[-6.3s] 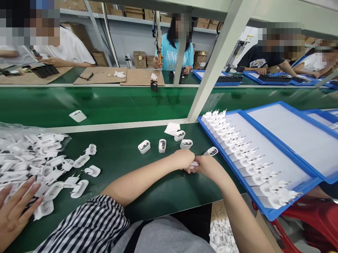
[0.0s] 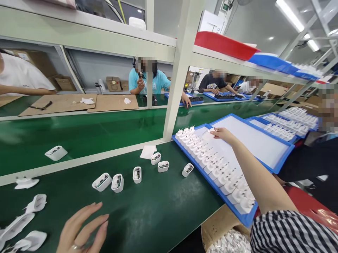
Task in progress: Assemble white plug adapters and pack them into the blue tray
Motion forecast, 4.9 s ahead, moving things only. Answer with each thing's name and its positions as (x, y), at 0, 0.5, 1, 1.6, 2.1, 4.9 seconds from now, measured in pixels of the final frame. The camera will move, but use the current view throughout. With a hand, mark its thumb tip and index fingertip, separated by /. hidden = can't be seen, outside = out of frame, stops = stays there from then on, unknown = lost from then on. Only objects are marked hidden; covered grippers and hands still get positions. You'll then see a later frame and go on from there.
white adapter housing: hidden (161, 203) (162, 200) (189, 183) (195, 174) (195, 174)
white two-pin plug cap: hidden (167, 198) (170, 198) (219, 193) (195, 192) (164, 176)
white adapter housing: (163, 167) (163, 167) (163, 167) (163, 167) hidden (162, 179)
left hand: (104, 226)/(112, 215) (167, 212)/(167, 193) (172, 205)/(169, 197) (192, 191)/(182, 168) (177, 175)/(173, 159) unknown
right hand: (208, 131)/(211, 133) (166, 203)/(162, 198) (170, 200)/(166, 197) (218, 192)/(218, 189) (193, 192)/(192, 188) (167, 179)/(163, 175)

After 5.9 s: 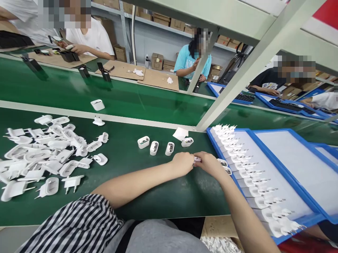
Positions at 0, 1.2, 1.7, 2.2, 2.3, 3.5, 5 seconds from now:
white adapter housing: (98, 105) (98, 105) (98, 105) (98, 105) (98, 105) (98, 105) (121, 175)
white two-pin plug cap: hidden hidden hidden hidden hidden (110, 154) (127, 169)
left hand: (191, 166)/(190, 160) (190, 164)/(190, 161) (190, 163)/(191, 160) (170, 126)/(173, 127) (160, 117)/(163, 118) (101, 157)/(105, 157) (119, 181)/(116, 182)
right hand: (196, 163)/(192, 158) (197, 165)/(196, 161) (197, 165)/(195, 161) (195, 166)/(193, 156) (195, 167)/(196, 155) (128, 165)/(128, 156) (125, 173)/(121, 177)

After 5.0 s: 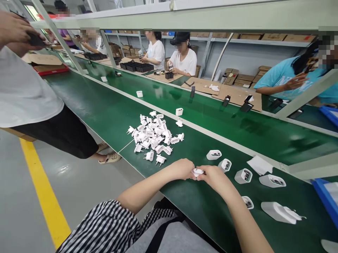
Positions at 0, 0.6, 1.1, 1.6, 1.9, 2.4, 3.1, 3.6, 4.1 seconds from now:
white adapter housing: (247, 202) (247, 202) (247, 203) (247, 197) (246, 200) (247, 201) (243, 198) (241, 198) (245, 202)
white two-pin plug cap: hidden (176, 149) (243, 210) (242, 210) (237, 214) (253, 227) (241, 195) (242, 196) (247, 198)
left hand: (195, 178)/(191, 177) (174, 152)/(180, 150) (247, 214)/(252, 197) (244, 200)/(248, 198) (244, 204)/(247, 193) (259, 231)/(261, 223) (246, 201)/(244, 197) (238, 203)/(234, 196) (223, 184)/(229, 178)
right hand: (200, 175)/(196, 175) (220, 181)/(219, 166) (269, 210)/(264, 208) (246, 222)/(246, 203) (235, 229)/(238, 209) (256, 236)/(254, 216) (245, 201)/(243, 191) (246, 203)/(241, 197) (251, 206)/(248, 202)

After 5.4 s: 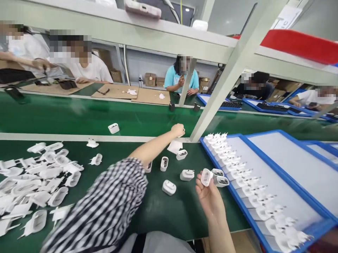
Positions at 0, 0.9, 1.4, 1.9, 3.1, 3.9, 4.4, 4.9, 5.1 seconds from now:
white adapter housing: (119, 196) (119, 196) (119, 196) (119, 196) (149, 204) (191, 203) stops
white two-pin plug cap: (119, 192) (119, 192) (119, 192) (119, 192) (151, 199) (197, 201) stops
white adapter housing: (183, 132) (139, 212) (139, 213) (142, 214) (167, 200) (191, 191) stops
white two-pin plug cap: (206, 177) (147, 208) (145, 208) (145, 210) (169, 197) (195, 190) stops
white adapter housing: (114, 128) (114, 128) (114, 128) (114, 128) (114, 128) (148, 150) (164, 161) (137, 199) (137, 199)
left hand: (187, 132)/(185, 130) (143, 215)/(145, 198) (144, 216)/(146, 201) (140, 218)/(138, 219) (147, 217)/(154, 183) (179, 135)/(178, 129) (164, 164)/(166, 160) (68, 215)/(80, 201) (86, 210)/(97, 202)
right hand: (209, 178)/(203, 174) (149, 210)/(149, 208) (147, 212)/(145, 207) (147, 215)/(148, 210) (170, 203)/(177, 187) (208, 201)/(207, 188) unknown

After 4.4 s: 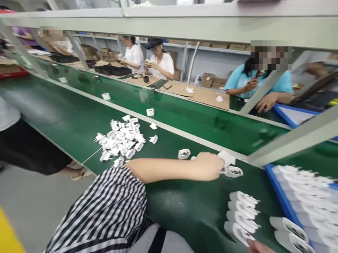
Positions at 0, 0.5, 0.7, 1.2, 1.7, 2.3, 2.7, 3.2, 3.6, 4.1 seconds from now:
white adapter housing: (222, 167) (182, 188) (182, 188) (183, 188) (184, 187) (185, 189) (181, 191) (181, 197) stops
white two-pin plug cap: hidden hidden hidden (187, 205) (188, 185) (187, 187) (186, 188) (183, 194) stops
white two-pin plug cap: hidden hidden hidden hidden hidden hidden hidden (156, 168) (207, 186) (200, 174)
white adapter housing: (184, 154) (184, 154) (184, 154) (184, 154) (184, 154) (184, 154) (184, 154) (184, 154) (184, 154) (183, 172)
left hand: (217, 171)/(219, 168) (136, 168)/(142, 163) (146, 172)/(152, 171) (187, 183)/(190, 177) (184, 191)/(187, 184) (179, 197)/(175, 190) (149, 175)/(151, 165) (156, 173)/(158, 164) (204, 177)/(201, 180) (184, 177)/(185, 167)

